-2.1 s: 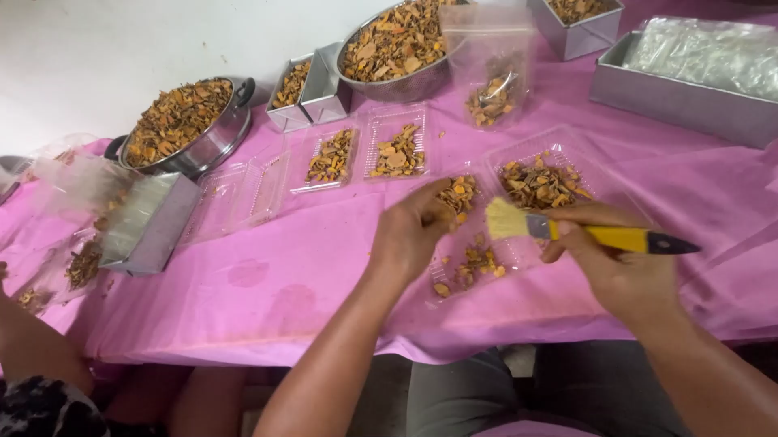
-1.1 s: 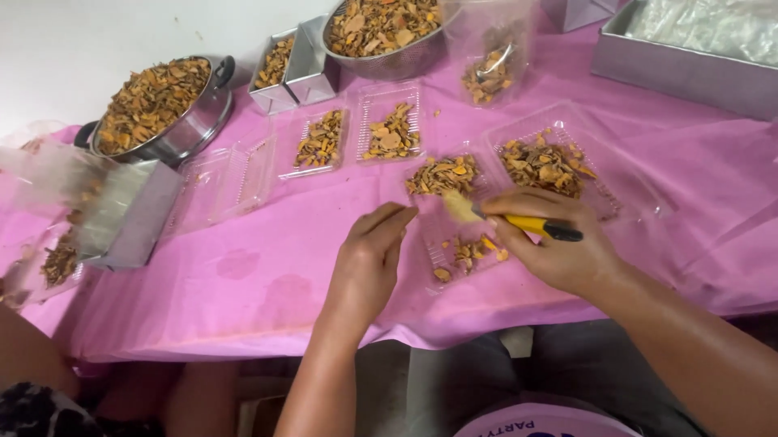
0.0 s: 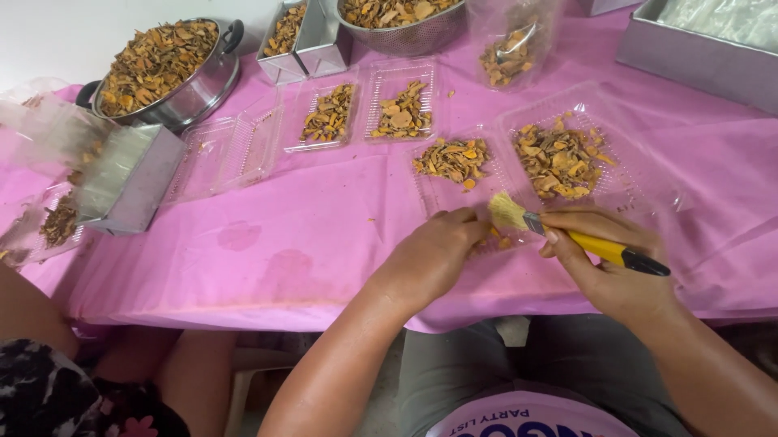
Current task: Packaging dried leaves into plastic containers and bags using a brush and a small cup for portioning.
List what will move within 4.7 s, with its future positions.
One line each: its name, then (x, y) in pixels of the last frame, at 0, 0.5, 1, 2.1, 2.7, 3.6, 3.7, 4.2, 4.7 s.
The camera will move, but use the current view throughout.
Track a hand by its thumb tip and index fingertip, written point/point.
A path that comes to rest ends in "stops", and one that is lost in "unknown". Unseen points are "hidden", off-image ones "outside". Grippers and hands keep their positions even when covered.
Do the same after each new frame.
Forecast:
yellow-handled paintbrush: (577, 239) (582, 233) (582, 233) (572, 238) (595, 224) (595, 190) (619, 185) (575, 195) (656, 210)
pinch of dried orange pieces: hidden hidden (462, 252) (464, 203) (463, 193) (472, 190) (478, 196) (457, 170) (472, 152)
left hand: (467, 243)/(492, 229) (476, 245)/(488, 251) (433, 252)/(474, 253) (466, 222)/(479, 209) (460, 195)/(460, 186) (474, 201)/(471, 186) (476, 198)/(474, 189) (455, 178)/(451, 168) (475, 145)/(482, 149)
right hand: (549, 232)/(546, 225) (552, 229)/(547, 214) (551, 229)/(546, 213) (544, 232)/(535, 224) (566, 215)/(550, 204) (567, 180)/(555, 173) (587, 175)/(578, 159) (557, 192)/(550, 184) (630, 206)/(618, 192)

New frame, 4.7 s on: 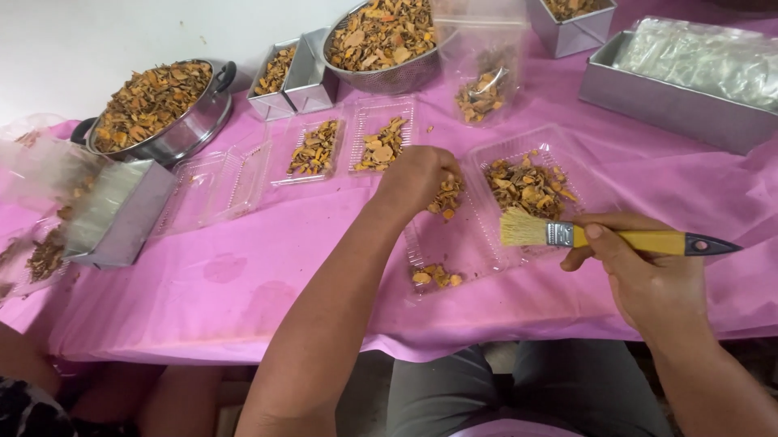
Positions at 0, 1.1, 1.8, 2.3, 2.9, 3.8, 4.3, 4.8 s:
yellow-handled paintbrush: (617, 238) (536, 250) (509, 253) (506, 252) (507, 253) (507, 255) (527, 249) (543, 278)
left hand: (453, 176)/(460, 180) (424, 235)/(444, 223) (403, 278)/(426, 285) (413, 266)/(430, 269) (441, 281)/(454, 291) (456, 283)/(470, 287) (447, 271)/(463, 271) (446, 237)/(451, 219)
right hand: (594, 234)/(582, 221) (506, 247)/(501, 236) (492, 247)/(484, 242) (489, 247)/(482, 241) (487, 246)/(480, 239) (489, 248)/(481, 241) (498, 243)/(494, 230) (516, 271)/(501, 262)

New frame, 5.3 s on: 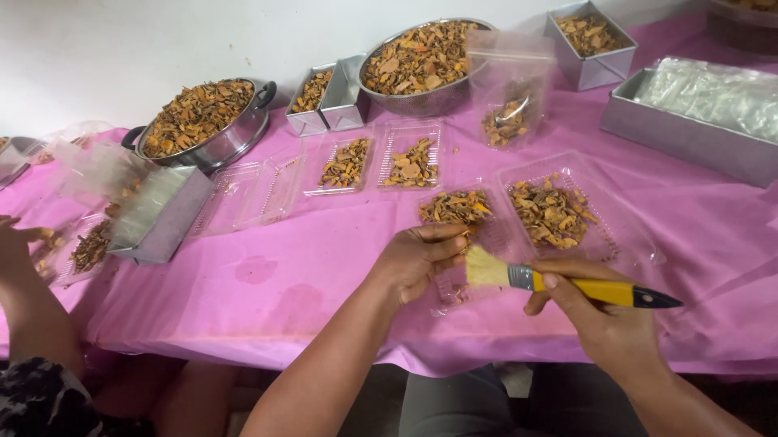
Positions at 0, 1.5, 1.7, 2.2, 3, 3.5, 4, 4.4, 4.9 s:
yellow-handled paintbrush: (571, 286) (638, 273) (633, 278) (625, 277) (606, 292) (568, 294) (584, 301) (659, 323) (666, 221)
open clear clamshell container with dried pieces: (511, 227) (511, 227) (511, 227) (511, 227) (511, 227) (511, 227) (509, 233) (523, 249) (555, 263)
left hand: (459, 243)/(462, 229) (457, 196)/(477, 202) (448, 200)/(480, 186) (433, 263)/(426, 255) (436, 305)/(435, 301) (466, 245)/(471, 238) (412, 211)/(445, 185) (408, 292)/(426, 290) (511, 382)/(518, 367)
right hand: (546, 277)/(528, 281) (635, 266)/(614, 254) (624, 271)/(608, 256) (617, 270)/(601, 258) (589, 283)/(581, 268) (544, 285)/(532, 271) (558, 291)/(549, 285) (630, 320)/(617, 293) (643, 232)/(624, 208)

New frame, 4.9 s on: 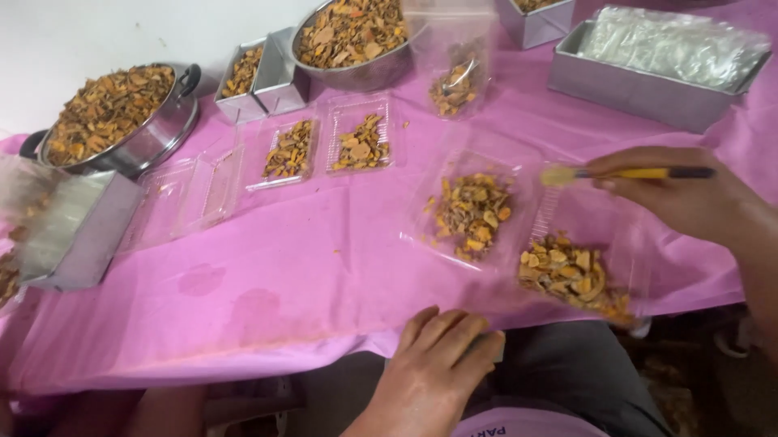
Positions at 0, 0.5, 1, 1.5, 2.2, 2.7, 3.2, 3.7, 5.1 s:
yellow-handled paintbrush: (627, 174) (548, 136) (573, 134) (553, 142) (559, 156) (558, 168) (586, 154) (588, 180) (427, 221)
open clear clamshell container with dried pieces: (525, 231) (480, 235) (476, 223) (474, 217) (476, 211) (476, 210) (477, 208) (489, 217) (489, 215)
left hand: (491, 359)/(497, 343) (459, 294)/(480, 283) (449, 290)/(488, 261) (455, 289)/(483, 266) (452, 283)/(482, 261) (454, 279)/(482, 260) (456, 280)/(485, 257) (480, 294)/(509, 269) (444, 270)/(455, 249)
right hand: (606, 187)/(586, 165) (527, 154)/(511, 144) (557, 150)/(541, 146) (539, 162)/(524, 159) (535, 172)/(527, 177) (535, 184)/(518, 189) (552, 162)/(541, 158) (562, 182)/(544, 163) unknown

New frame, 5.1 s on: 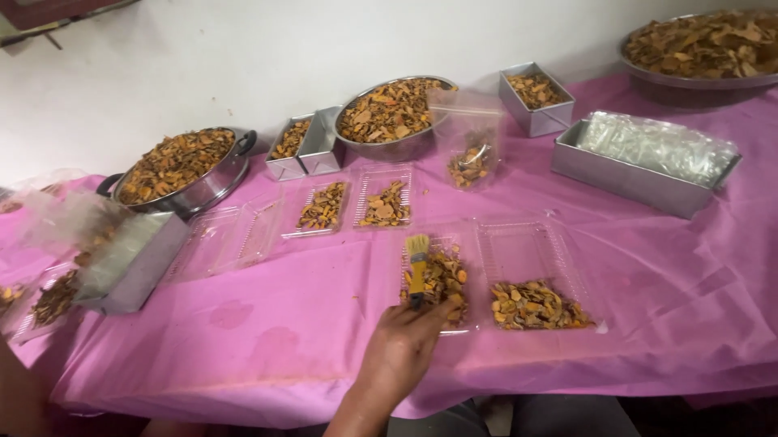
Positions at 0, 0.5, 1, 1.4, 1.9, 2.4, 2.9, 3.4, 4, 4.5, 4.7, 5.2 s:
open clear clamshell container with dried pieces: (484, 277) (484, 277) (484, 277) (468, 275) (480, 283) (484, 262) (473, 260) stops
small clear zip bag: hidden hidden hidden hidden hidden hidden hidden (594, 100) (481, 159) (458, 204) (468, 209) (469, 214)
left hand: (442, 324)/(452, 305) (418, 329)/(422, 319) (406, 336)/(430, 309) (416, 355)/(434, 333) (376, 274)/(385, 263) (399, 232)/(408, 213) (409, 213)/(417, 192) (407, 202)/(404, 172) (466, 201)/(386, 152) (482, 227)/(391, 159) (492, 238)/(410, 164) (489, 249)/(442, 170)

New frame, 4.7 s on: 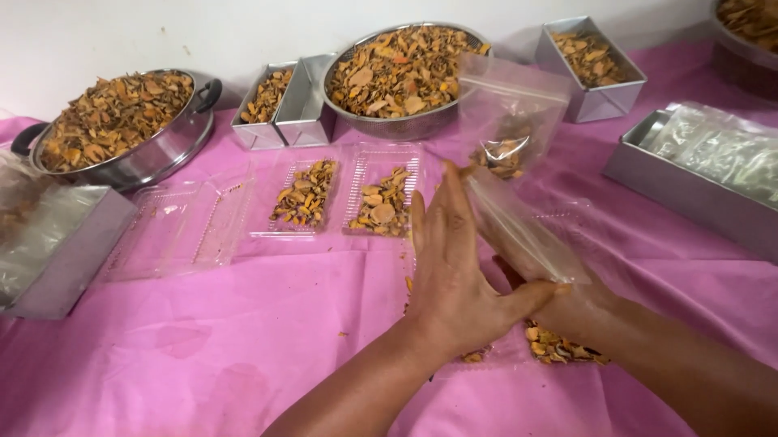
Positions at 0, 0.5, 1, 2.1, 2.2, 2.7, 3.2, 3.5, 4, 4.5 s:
small clear zip bag: (520, 237) (518, 240) (503, 252) (496, 213) (497, 212) (511, 220) (521, 222) (528, 228) (517, 222) (491, 214)
handful of dried orange pieces: hidden hidden hidden (540, 308) (543, 302) (547, 296) (564, 272) (594, 201) (546, 201) (484, 244)
left hand: (556, 288)/(447, 169) (537, 288)/(492, 180) (510, 281)/(481, 204) (495, 245)/(475, 158) (499, 246)/(473, 157) (501, 249)/(488, 163) (511, 260)/(506, 172) (515, 259)/(506, 168) (539, 263)/(485, 158) (525, 235)/(412, 126)
right hand: (485, 279)/(486, 207) (549, 245)/(535, 204) (531, 232)/(521, 189) (539, 317)/(521, 313) (541, 306)/(526, 303) (559, 316)/(528, 292) (562, 263)/(546, 262) (612, 193)/(606, 171) (539, 219)/(544, 170) (549, 198)/(515, 164)

